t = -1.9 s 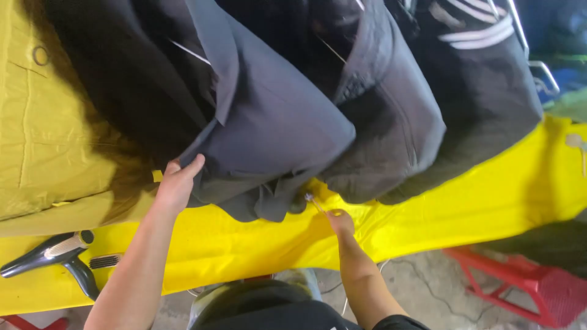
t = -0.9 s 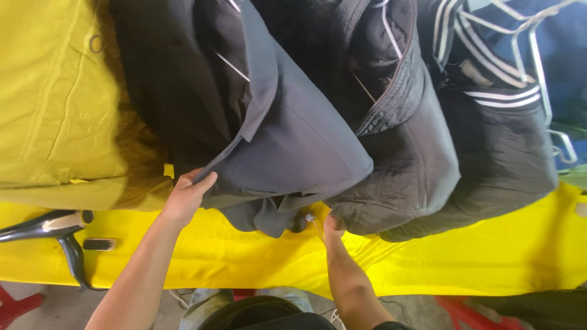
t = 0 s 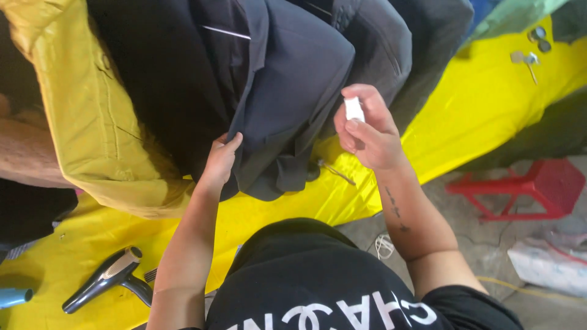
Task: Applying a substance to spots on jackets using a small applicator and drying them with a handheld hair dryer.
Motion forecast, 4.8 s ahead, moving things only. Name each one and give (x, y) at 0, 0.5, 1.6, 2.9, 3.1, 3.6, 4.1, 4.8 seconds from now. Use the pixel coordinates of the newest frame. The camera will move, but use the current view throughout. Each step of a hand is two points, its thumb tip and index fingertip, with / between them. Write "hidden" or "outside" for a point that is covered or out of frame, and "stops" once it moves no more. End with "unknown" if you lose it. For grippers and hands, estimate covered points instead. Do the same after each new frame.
small white spray bottle: (354, 111) (394, 79) (312, 93) (351, 157) (349, 155) (345, 151) (341, 146) (341, 146)
dark gray suit jacket: (240, 92) (241, 99) (242, 101) (254, 118) (251, 123) (256, 118) (261, 118) (252, 102)
left hand: (237, 133)/(242, 136) (240, 134)/(233, 137) (241, 133)/(247, 134) (229, 138)/(228, 140) (228, 140)/(223, 141) (235, 131)/(229, 126) (239, 126)/(233, 127) (234, 133)/(231, 139)
right hand: (347, 122)/(343, 90) (379, 80)/(391, 59) (300, 92)/(298, 79) (345, 156)/(348, 160) (346, 147)/(354, 144) (347, 139)/(343, 139) (334, 154)/(348, 153) (337, 175)/(337, 178)

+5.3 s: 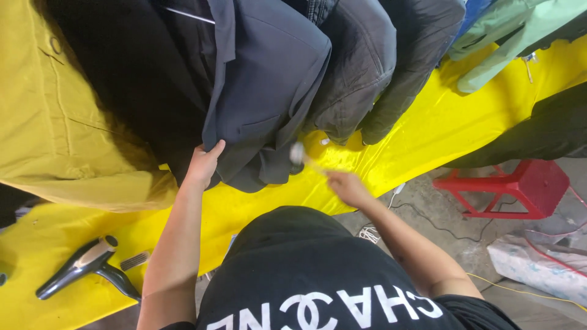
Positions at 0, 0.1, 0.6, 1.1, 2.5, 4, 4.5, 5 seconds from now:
wooden stick with padded tip: (314, 166) (327, 132) (292, 152) (284, 135) (268, 80) (308, 111) (289, 128) (281, 139)
dark gray suit jacket: (216, 82) (215, 85) (214, 89) (214, 95) (216, 94) (212, 85) (204, 83) (206, 81)
left hand: (226, 140)/(211, 146) (220, 144)/(208, 151) (215, 150)/(210, 154) (217, 153)/(212, 156) (218, 151)/(219, 153) (210, 147)/(208, 152) stops
right hand: (328, 183)/(322, 178) (337, 156)/(330, 142) (311, 161)/(304, 154) (305, 153)/(297, 141) (284, 112)/(281, 113) (320, 136)/(315, 129) (306, 148)/(305, 140) (299, 155)/(299, 154)

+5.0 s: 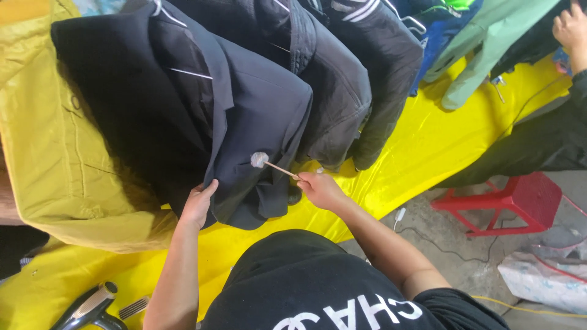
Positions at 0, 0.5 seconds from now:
wooden stick with padded tip: (279, 169) (293, 147)
left hand: (216, 181)/(212, 187) (221, 178)/(223, 180)
right hand: (297, 182)/(297, 181) (310, 166)/(313, 171)

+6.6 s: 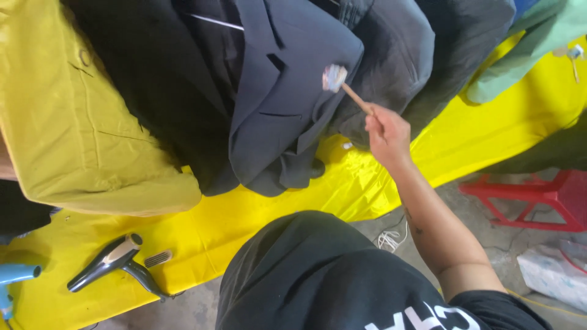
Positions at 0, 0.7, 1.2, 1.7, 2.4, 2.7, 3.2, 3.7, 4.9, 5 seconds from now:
wooden stick with padded tip: (352, 94) (310, 119) (313, 106) (324, 98) (292, 126) (307, 66) (318, 69) (316, 90) (352, 78) (345, 87)
dark gray suit jacket: (246, 92) (246, 92) (246, 92) (245, 84) (238, 95) (239, 95) (239, 98) (236, 97) stops
right hand: (365, 119)/(366, 110) (329, 134)/(332, 135) (333, 128)/(332, 127) (342, 128)/(335, 113) (317, 142)/(311, 132) (333, 102)/(322, 79) (343, 104)/(336, 82) (341, 120)/(333, 103) (367, 110)/(364, 92) (358, 119)/(353, 105)

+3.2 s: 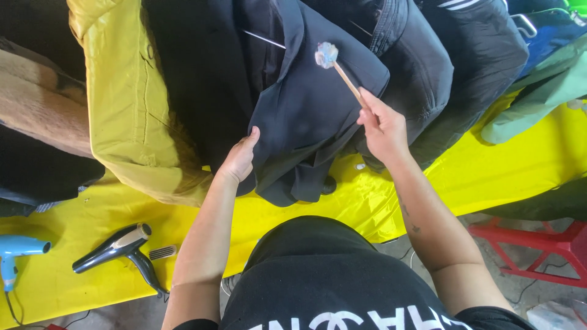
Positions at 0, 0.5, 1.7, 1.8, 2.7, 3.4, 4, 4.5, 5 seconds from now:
wooden stick with padded tip: (345, 79) (340, 99) (374, 91) (367, 100) (370, 113) (373, 119) (364, 131) (353, 119) (367, 98)
right hand: (364, 113)/(359, 91) (360, 129)/(354, 112) (385, 122)/(384, 105) (376, 130)/(372, 116) (386, 140)/(381, 126) (387, 140)/(384, 133) (379, 147)/(380, 144) (368, 138)/(368, 135) (380, 122)/(372, 118)

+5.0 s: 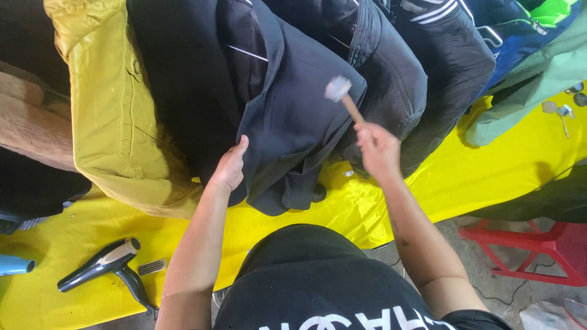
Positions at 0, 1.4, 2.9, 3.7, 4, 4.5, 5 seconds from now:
wooden stick with padded tip: (349, 106) (318, 120) (289, 157) (364, 105) (339, 148) (338, 153) (349, 143)
right hand: (362, 129)/(354, 125) (334, 141)/(333, 142) (313, 166)/(304, 159) (376, 131)/(374, 118) (353, 166)/(353, 157) (355, 165)/(354, 160) (366, 151)/(370, 149)

